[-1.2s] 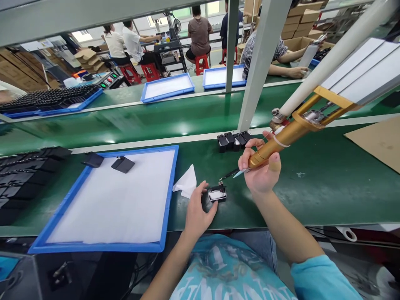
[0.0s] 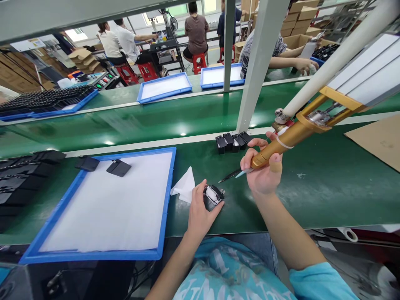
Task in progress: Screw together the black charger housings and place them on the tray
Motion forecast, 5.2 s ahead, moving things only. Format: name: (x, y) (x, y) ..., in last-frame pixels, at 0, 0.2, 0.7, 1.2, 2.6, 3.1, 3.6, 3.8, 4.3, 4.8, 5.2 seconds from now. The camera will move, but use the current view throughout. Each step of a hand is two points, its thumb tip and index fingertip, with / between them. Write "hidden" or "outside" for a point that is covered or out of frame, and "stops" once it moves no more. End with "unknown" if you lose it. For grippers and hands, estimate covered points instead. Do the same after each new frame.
gold glue dispenser with blue nozzle: hidden hidden hidden (286, 137) hidden hidden hidden hidden hidden (303, 126) (302, 112)
black charger housing: (214, 195) (212, 195) (211, 197) (211, 196) (207, 195) (207, 193) (207, 194) (207, 195) (207, 194) (209, 198) (212, 204)
left hand: (220, 201)/(206, 181) (213, 202)/(208, 185) (213, 203)/(209, 188) (212, 204)/(207, 188) (211, 199)/(204, 181) (202, 201)/(205, 190) (203, 200)/(207, 186) (203, 200)/(207, 187) (205, 202)/(206, 189) (213, 205)/(210, 181) (216, 212)/(214, 188)
right hand: (276, 152)/(268, 139) (275, 150)/(267, 137) (275, 150)/(267, 137) (276, 150)/(267, 137) (275, 150)/(267, 137) (275, 150)/(265, 137) (275, 150)/(266, 137) (274, 151)/(266, 136) (274, 150)/(265, 136) (262, 140)/(273, 129) (266, 138)/(274, 125)

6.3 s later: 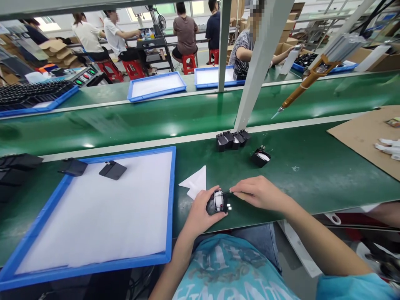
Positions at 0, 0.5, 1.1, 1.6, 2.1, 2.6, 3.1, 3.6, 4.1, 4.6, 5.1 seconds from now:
black tweezers: (230, 192) (230, 191) (230, 189) (239, 178) (243, 180) (238, 177) (226, 201) (225, 202) (232, 202) hidden hidden
black charger housing: (219, 202) (219, 202) (220, 202) (218, 202) (216, 204) (219, 202) (219, 203) (218, 203) (220, 203) (216, 206) (215, 211)
black charger housing: (281, 107) (281, 107) (281, 107) (281, 107) (281, 107) (281, 107) (281, 107) (281, 107) (281, 107) (281, 107) (141, 126)
left hand: (224, 213)/(220, 187) (225, 213)/(220, 187) (225, 213)/(220, 187) (222, 213)/(221, 189) (222, 213)/(215, 183) (223, 209)/(221, 194) (224, 209)/(222, 195) (223, 209)/(222, 195) (223, 209)/(221, 195) (219, 217)/(212, 195) (221, 222)/(214, 196)
right hand: (237, 194)/(231, 193) (237, 192)/(231, 191) (240, 189)/(233, 189) (243, 179)/(239, 177) (223, 198)/(219, 194) (240, 179)/(239, 178) (233, 205)/(230, 204) (232, 205)/(230, 205) (240, 205)/(236, 204) (227, 171)/(226, 164) (144, 131)/(146, 118)

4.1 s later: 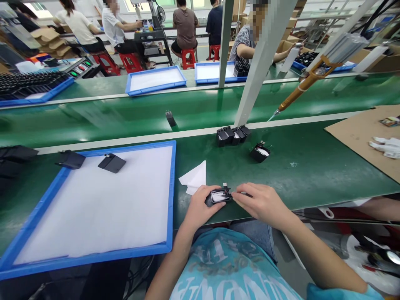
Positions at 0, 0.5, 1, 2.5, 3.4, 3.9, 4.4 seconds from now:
gold glue dispenser with blue nozzle: (301, 89) (301, 89) (301, 89) (299, 96) (286, 106) (299, 119) (299, 121)
black tweezers: (231, 194) hidden hidden (241, 175) stops
black charger housing: (219, 196) (216, 199) (216, 203) (218, 201) (219, 198) (217, 205) (198, 207)
black charger housing: (170, 119) (170, 119) (152, 121) (218, 160) stops
left hand: (223, 202)/(220, 188) (218, 209)/(211, 189) (220, 214)/(214, 189) (223, 200)/(228, 183) (223, 204)/(228, 195) (210, 196)/(212, 185) (189, 193)/(198, 184)
right hand: (240, 197)/(235, 197) (226, 165)/(225, 159) (142, 125)/(145, 112) (282, 111)/(294, 96) (252, 125)/(258, 103) (261, 135)/(269, 110) (262, 136)/(273, 112)

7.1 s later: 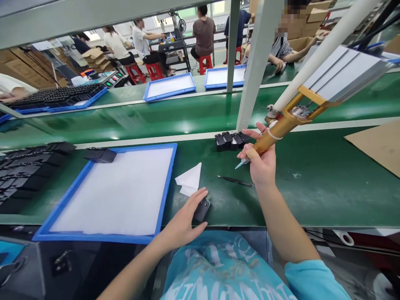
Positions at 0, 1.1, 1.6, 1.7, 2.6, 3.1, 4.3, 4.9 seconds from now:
gold glue dispenser with blue nozzle: (276, 132) (281, 135) (282, 134) (280, 136) (280, 140) (265, 163) (259, 165) (254, 161)
black charger housing: (202, 210) (198, 207) (198, 207) (198, 207) (200, 210) (203, 209) (199, 203) (209, 198)
blue tray with white liner: (116, 191) (120, 191) (120, 178) (117, 178) stops
left hand: (206, 224)/(208, 195) (132, 218)/(134, 206) (132, 205)/(128, 195) (149, 206)/(145, 196) (196, 212)/(198, 195) (204, 216)/(203, 201) (205, 206)/(200, 195) (215, 202)/(207, 189)
right hand: (245, 146)/(257, 126) (248, 148)/(261, 128) (252, 147)/(265, 128) (252, 146)/(263, 128) (258, 146)/(258, 129) (265, 179)/(235, 155) (259, 182)/(230, 154) (253, 178)/(223, 169)

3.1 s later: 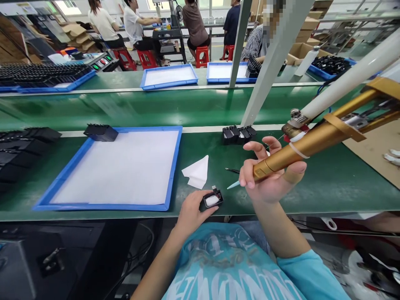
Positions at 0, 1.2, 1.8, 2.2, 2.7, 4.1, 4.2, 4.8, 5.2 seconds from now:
gold glue dispenser with blue nozzle: (305, 147) (304, 147) (299, 143) (294, 135) (295, 124) stops
black charger housing: (212, 199) (212, 193) (223, 188) (216, 183) (208, 182) (213, 185) (213, 181) (203, 187) (200, 187)
left hand: (214, 206)/(212, 192) (218, 196)/(212, 185) (229, 192)/(221, 179) (221, 189)/(217, 174) (207, 177)/(212, 171) (216, 187)/(217, 176) (215, 184)/(216, 173) (197, 171)/(210, 167) (189, 173)/(199, 167)
right hand: (306, 161)/(268, 141) (303, 162)/(267, 138) (296, 160)/(259, 153) (298, 155)/(265, 127) (297, 139)/(275, 119) (290, 135)/(276, 121) stops

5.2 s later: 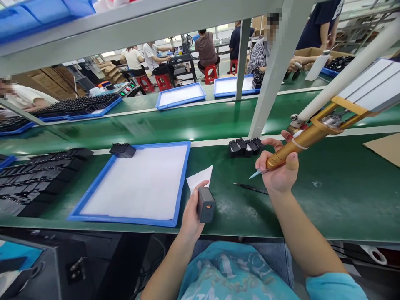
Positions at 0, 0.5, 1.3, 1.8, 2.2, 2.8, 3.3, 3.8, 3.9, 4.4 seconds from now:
gold glue dispenser with blue nozzle: (300, 142) (307, 134) (306, 137) (301, 143) (304, 157) (303, 163) (300, 160) (291, 157) (292, 157) (291, 147)
black charger housing: (206, 204) (156, 179) (153, 181) stops
black charger housing: (234, 148) (234, 148) (220, 178) (216, 206) (219, 210) (223, 206) (222, 203) (229, 200) (229, 200) (221, 201)
left hand: (196, 189)/(206, 182) (158, 173)/(149, 161) (224, 190)/(224, 169) (220, 211)/(216, 192) (222, 214)/(218, 199) (228, 211)/(224, 199) (228, 208)/(224, 194) (236, 204)/(230, 190) (237, 204)/(229, 189) (225, 205)/(223, 192)
right hand: (295, 152)/(281, 136) (299, 147)/(293, 138) (293, 152)/(291, 143) (293, 155)/(283, 141) (295, 174)/(265, 157) (297, 179)/(267, 165) (297, 177)/(265, 155) (286, 173)/(257, 163) (286, 174)/(257, 167) (298, 162)/(265, 147)

